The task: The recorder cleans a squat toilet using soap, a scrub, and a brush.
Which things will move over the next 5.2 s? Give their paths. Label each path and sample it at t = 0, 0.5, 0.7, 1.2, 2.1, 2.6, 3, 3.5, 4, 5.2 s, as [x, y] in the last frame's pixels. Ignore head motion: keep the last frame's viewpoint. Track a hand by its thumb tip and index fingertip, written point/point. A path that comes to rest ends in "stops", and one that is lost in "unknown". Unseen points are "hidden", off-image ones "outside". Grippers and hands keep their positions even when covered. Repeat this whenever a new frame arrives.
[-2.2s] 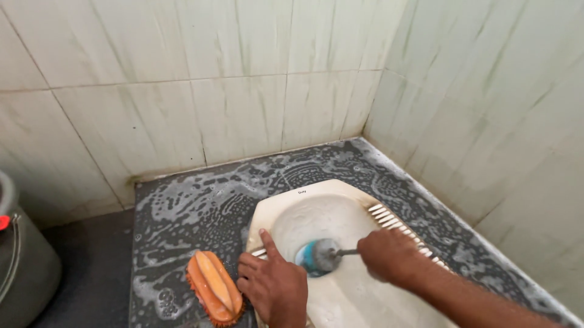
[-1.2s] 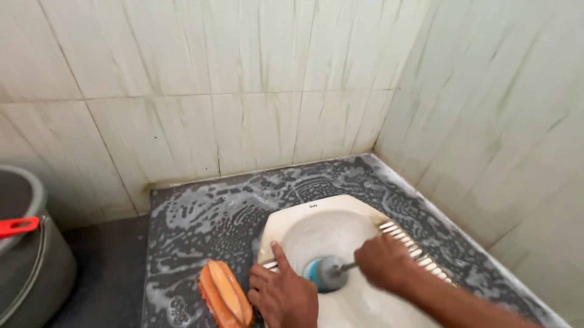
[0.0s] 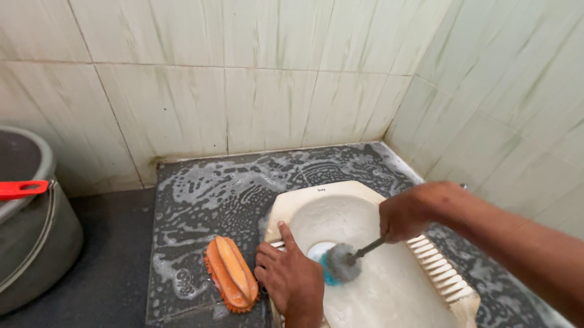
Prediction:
grey toilet brush with blue-tipped bristles: [354, 256] [343, 254] [346, 247] [336, 253] [333, 248] [348, 249] [355, 246] [366, 261] [400, 292] [392, 292]
left hand: [296, 257]/[278, 225] [295, 258]/[278, 226] [295, 258]/[278, 227] [297, 258]/[277, 226] [298, 255]/[279, 224] [298, 255]/[282, 225] [298, 257]/[280, 226] [308, 274]/[286, 236] [327, 312]/[296, 267] [334, 327]/[301, 290]
right hand: [388, 240]/[402, 241] [375, 242]/[375, 242] [366, 242]/[366, 237] [360, 246]/[358, 241] [357, 246]/[357, 243] [370, 239]/[371, 231] [376, 238]/[373, 229] [405, 264]/[399, 261] [445, 298]/[421, 292] [437, 310]/[428, 308]

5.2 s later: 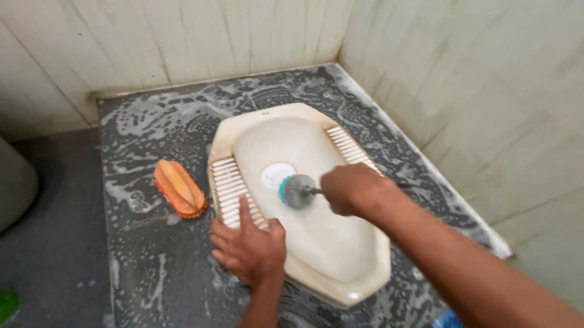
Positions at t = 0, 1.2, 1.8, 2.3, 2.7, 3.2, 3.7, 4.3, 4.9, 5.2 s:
grey toilet brush with blue-tipped bristles: [309, 191] [293, 172] [279, 170] [277, 175] [277, 178] [279, 173] [277, 171] [281, 168] [276, 178] [289, 153]
right hand: [341, 199]/[338, 199] [319, 164]/[318, 165] [290, 162]/[292, 155] [287, 166]/[287, 160] [296, 169]/[294, 166] [302, 167]/[299, 164] [291, 162]/[291, 153] [293, 158]/[295, 155] [289, 168]/[288, 163] [296, 145]/[294, 141]

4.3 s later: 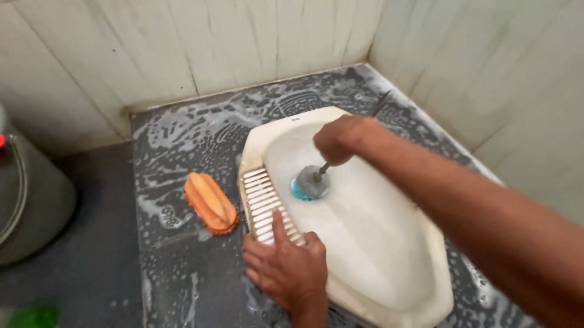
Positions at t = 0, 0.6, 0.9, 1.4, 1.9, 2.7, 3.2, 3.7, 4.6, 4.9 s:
grey toilet brush with blue-tipped bristles: [320, 173] [314, 183] [328, 156] [329, 152] [313, 168] [345, 181] [373, 194] [378, 182] [405, 227] [350, 182]
right hand: [334, 162]/[336, 158] [328, 172]/[326, 167] [336, 147]/[333, 143] [333, 153]/[330, 140] [327, 152]/[330, 149] [380, 179]/[377, 177] [414, 209]/[399, 200] [419, 178]/[422, 181] [424, 189]/[429, 182] [385, 171]/[385, 173]

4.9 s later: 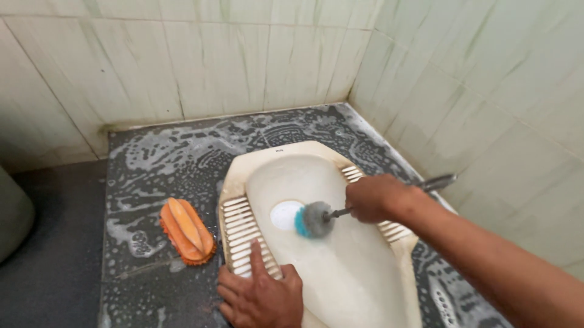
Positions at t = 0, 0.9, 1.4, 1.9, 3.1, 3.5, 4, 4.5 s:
grey toilet brush with blue-tipped bristles: [332, 215] [304, 199] [303, 192] [293, 196] [300, 208] [303, 214] [305, 202] [298, 201]
right hand: [365, 206]/[365, 207] [319, 188]/[321, 187] [324, 192]/[324, 192] [310, 195]/[312, 195] [316, 200]/[315, 194] [314, 204]/[314, 198] [319, 195]/[319, 189] [314, 196]/[315, 193]

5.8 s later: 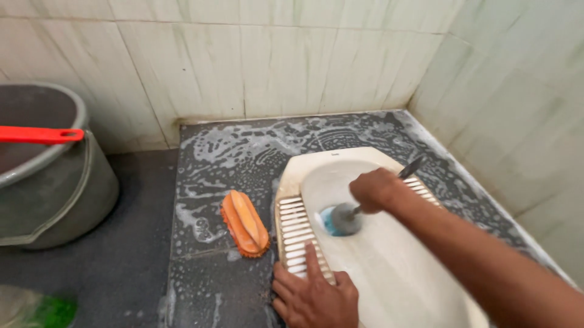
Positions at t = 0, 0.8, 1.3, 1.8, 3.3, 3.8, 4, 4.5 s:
grey toilet brush with blue-tipped bristles: [354, 212] [357, 206] [345, 215] [343, 219] [356, 214] [344, 209] [347, 214] [359, 211]
right hand: [369, 205]/[370, 195] [371, 197]/[373, 192] [364, 206]/[364, 204] [361, 209]/[362, 209] [382, 203]/[398, 199] [374, 187]/[372, 184] [382, 193]/[381, 192] [403, 191]/[401, 193]

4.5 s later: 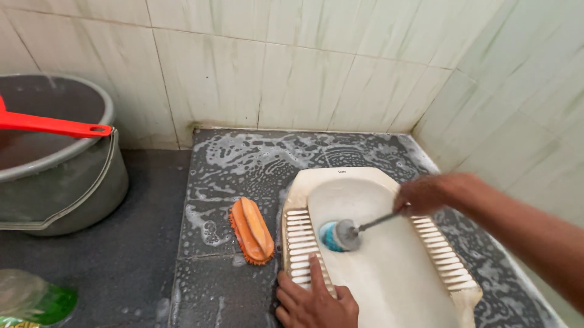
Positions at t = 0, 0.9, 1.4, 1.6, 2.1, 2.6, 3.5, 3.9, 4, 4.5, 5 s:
grey toilet brush with blue-tipped bristles: [359, 230] [359, 233] [340, 230] [348, 239] [340, 230] [345, 242] [357, 241] [355, 233] [356, 229] [352, 234] [344, 232]
right hand: [402, 214]/[400, 215] [399, 232]/[402, 234] [367, 216]/[369, 213] [378, 231]/[388, 236] [353, 212]/[358, 211] [389, 246]/[384, 235] [402, 249]/[399, 249] [407, 223]/[399, 224] [399, 210]/[392, 208] [391, 228]/[399, 225] [372, 224]/[383, 218]

